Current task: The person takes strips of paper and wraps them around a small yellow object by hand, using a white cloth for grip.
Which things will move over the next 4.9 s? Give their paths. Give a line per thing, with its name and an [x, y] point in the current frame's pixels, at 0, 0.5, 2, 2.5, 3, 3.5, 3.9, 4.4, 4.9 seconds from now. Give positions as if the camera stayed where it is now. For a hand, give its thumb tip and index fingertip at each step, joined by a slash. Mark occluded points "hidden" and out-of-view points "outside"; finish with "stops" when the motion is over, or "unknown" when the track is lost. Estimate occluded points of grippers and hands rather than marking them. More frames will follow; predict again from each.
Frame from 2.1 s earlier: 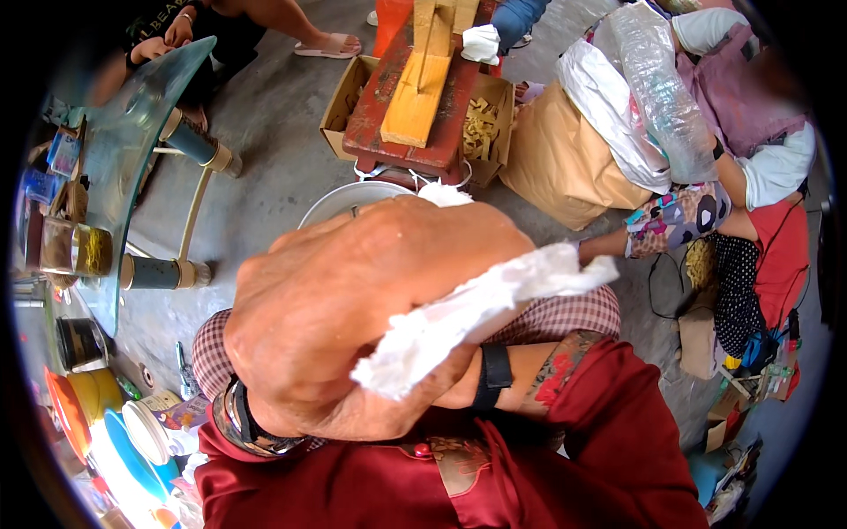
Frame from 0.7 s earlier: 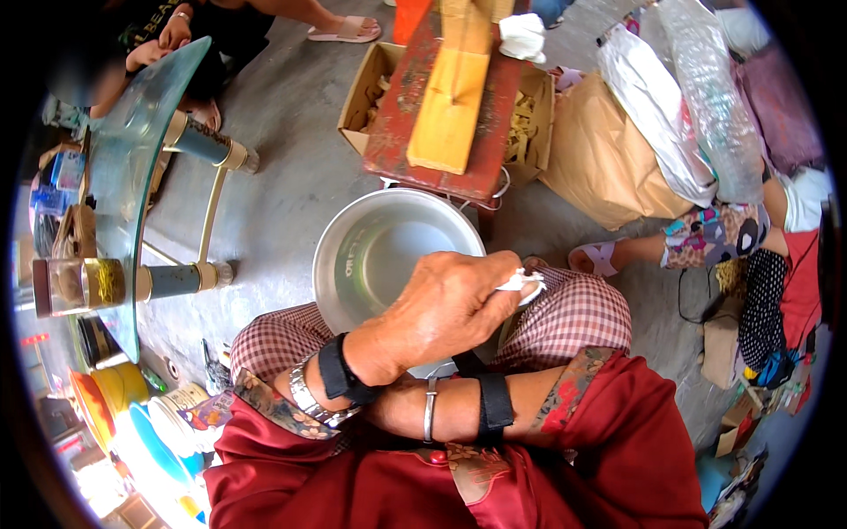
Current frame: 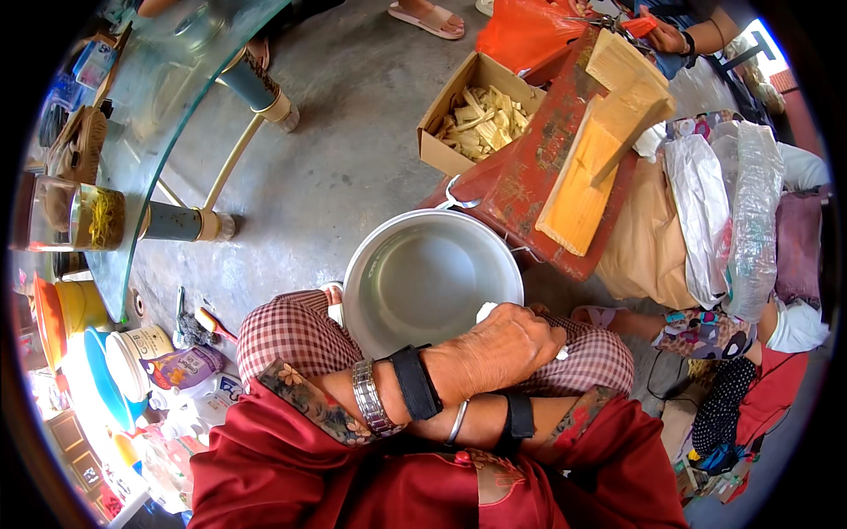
left hand: [541, 344]/[536, 339] [538, 334]/[534, 327] [540, 349]/[538, 343] [538, 346]/[536, 341] [534, 340]/[533, 333] [528, 334]/[534, 323] [532, 330]/[534, 321] [533, 336]/[535, 327] [537, 348]/[538, 337]

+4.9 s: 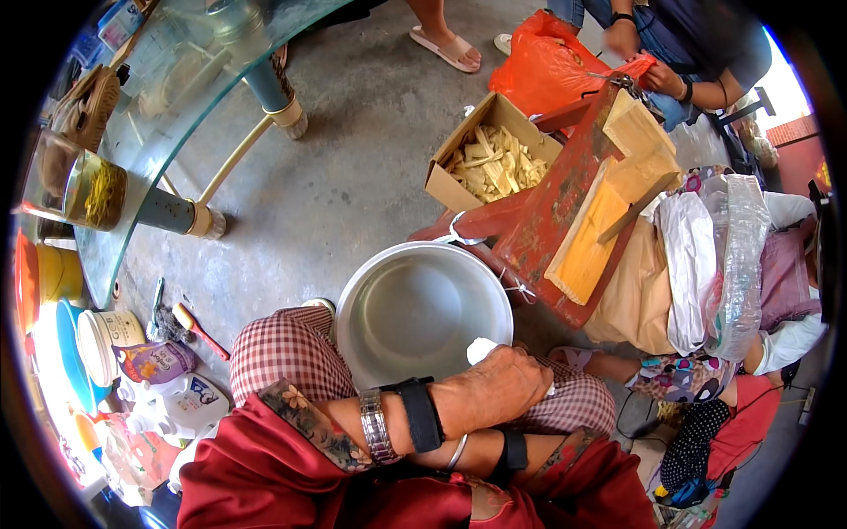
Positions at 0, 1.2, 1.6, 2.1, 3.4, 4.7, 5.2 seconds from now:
crumpled white tissue: [480, 349] [474, 363] [472, 361] [476, 361] [457, 331] hidden [495, 113]
left hand: [527, 386]/[528, 376] [528, 398]/[522, 390] [527, 399]/[522, 391] [528, 400]/[522, 391] [509, 359]/[508, 350] [493, 154]/[485, 144] [493, 122]/[494, 118]
right hand: [326, 440]/[316, 430] [348, 434]/[337, 422] [354, 436]/[343, 423] [356, 440]/[344, 428] [371, 438]/[353, 423] [398, 415]/[409, 412] [393, 422]/[402, 425]

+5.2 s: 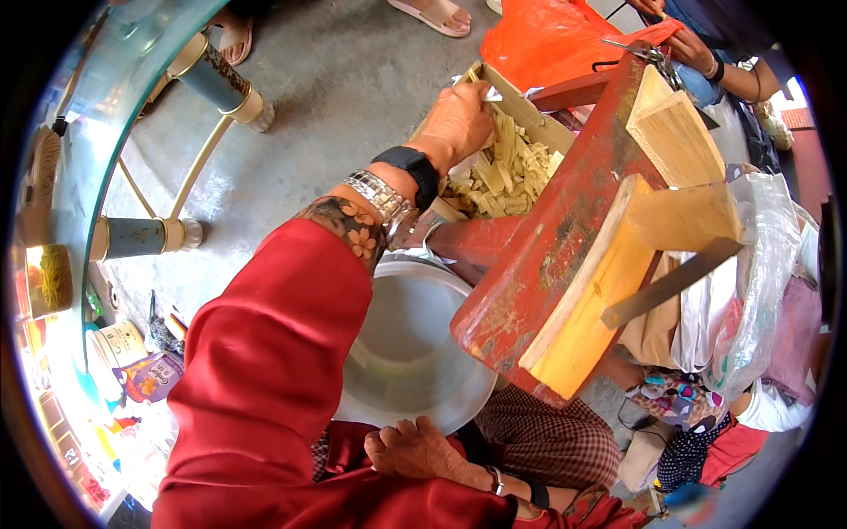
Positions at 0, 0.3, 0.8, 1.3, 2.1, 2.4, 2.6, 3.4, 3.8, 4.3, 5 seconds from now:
crumpled white tissue: [487, 93] [447, 78] [284, 404] [354, 480] [351, 510] [352, 503] [350, 491] [366, 487] [365, 490] [365, 488] [368, 479]
yellow fibrous strip: hidden [473, 118] [327, 395] [396, 481] [457, 493] [463, 481] [443, 475] [439, 471] [432, 481] [441, 473] [442, 464]
left hand: [484, 104]/[486, 98] [479, 88]/[473, 85] [308, 384]/[289, 336] [384, 472]/[404, 442] [411, 527]/[439, 508] [406, 506]/[440, 484] [394, 486]/[420, 466] [416, 482]/[436, 469] [405, 491]/[427, 476] [422, 486]/[425, 467] [420, 467]/[427, 456]
right hand: [377, 444]/[385, 449] [378, 457]/[380, 451] [404, 451]/[420, 444] [396, 495]/[384, 497] [498, 472]/[449, 459] [464, 475]/[463, 452] [441, 470]/[451, 463] [436, 468]/[447, 453] [428, 483]/[453, 478] [424, 463]/[449, 466] [419, 458]/[448, 457]

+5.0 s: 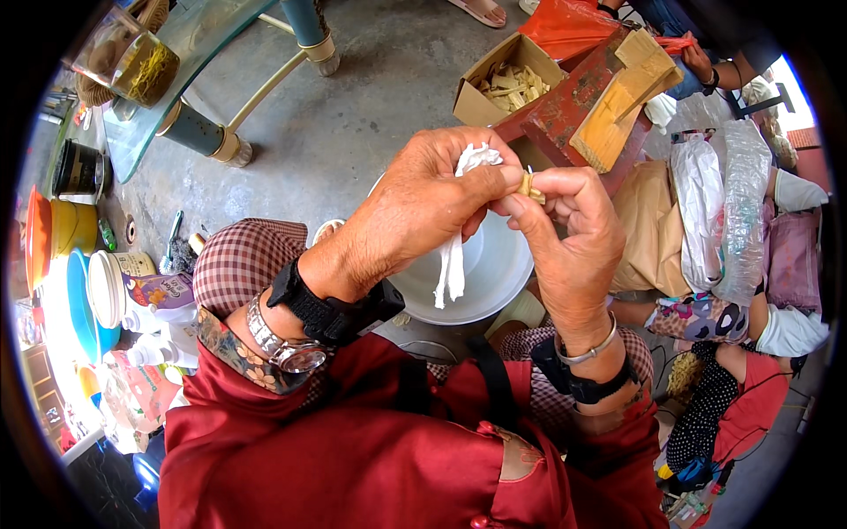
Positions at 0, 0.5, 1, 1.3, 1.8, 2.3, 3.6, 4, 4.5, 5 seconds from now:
crumpled white tissue: [455, 233] [459, 228] [458, 231] [457, 227] [460, 227] [465, 226] [448, 242] [455, 242] [439, 238] [445, 229]
yellow fibrous strip: [531, 188] [525, 176] [524, 176] [522, 172] [527, 175] [532, 169] [507, 183] [507, 182] [493, 165] [507, 155]
left hand: [519, 169]/[518, 185] [516, 159]/[514, 171] [515, 159]/[514, 172] [514, 154]/[513, 170] [518, 157]/[515, 170] [516, 160]/[518, 164] [498, 178]/[500, 174] [502, 175]/[501, 175] [483, 156]/[487, 156] [492, 140]/[498, 143]
right hand: [508, 196]/[534, 187] [513, 199]/[549, 199] [517, 201]/[539, 195] [524, 201]/[541, 195] [527, 188]/[519, 176] [529, 189]/[522, 183] [497, 208]/[510, 207] [502, 203]/[508, 201] [493, 190]/[503, 182] [513, 189]/[530, 189]

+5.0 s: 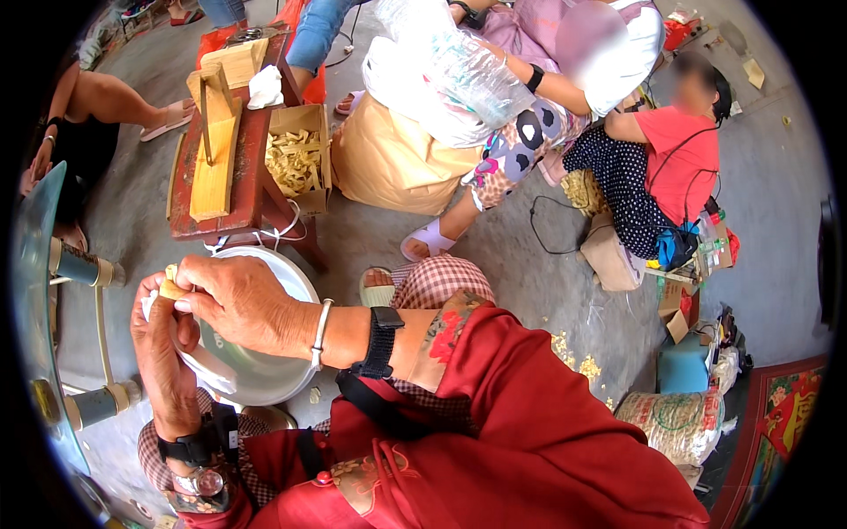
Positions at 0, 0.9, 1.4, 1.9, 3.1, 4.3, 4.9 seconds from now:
crumpled white tissue: [192, 354] [185, 355] [190, 369] [189, 380] [231, 372] [209, 318] [208, 320]
yellow fibrous strip: [171, 284] [179, 295] [183, 299] [186, 307] [209, 282] [218, 297] [220, 301]
left hand: [162, 284]/[169, 278] [170, 290]/[180, 290] [169, 292]/[183, 296] [174, 301]/[180, 301] [207, 298]/[205, 293] [214, 308]/[206, 299] [212, 311]/[204, 300]
right hand: [185, 302]/[196, 287] [188, 307]/[203, 283] [195, 308]/[199, 283] [196, 321]/[200, 294] [204, 279]/[213, 272] [216, 273]/[216, 291] [211, 275]/[214, 292]

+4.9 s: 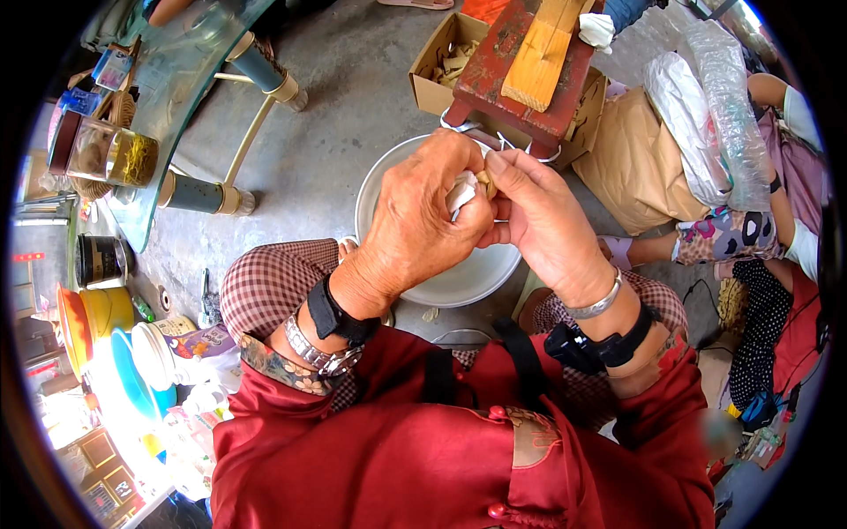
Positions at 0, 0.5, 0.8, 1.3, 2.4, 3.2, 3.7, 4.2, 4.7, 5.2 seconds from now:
yellow fibrous strip: [487, 184] [487, 172] [486, 169] [499, 163] [485, 168] [462, 166] [459, 170] [462, 172] [466, 171] [475, 169]
left hand: [471, 187]/[473, 171] [471, 180]/[465, 163] [474, 177]/[471, 166] [485, 172]/[477, 174] [457, 177]/[459, 185] [454, 168]/[453, 180] [449, 170]/[449, 184] [442, 178]/[444, 190] [443, 180]/[443, 189] [455, 180]/[457, 180]
right hand: [498, 154]/[478, 171] [507, 154]/[488, 159] [500, 155]/[492, 157] [480, 164]/[490, 158] [464, 173]/[474, 170] [451, 181]/[458, 166] [451, 180]/[462, 175] [454, 178]/[467, 175] [456, 177]/[467, 179] [462, 169]/[480, 179]

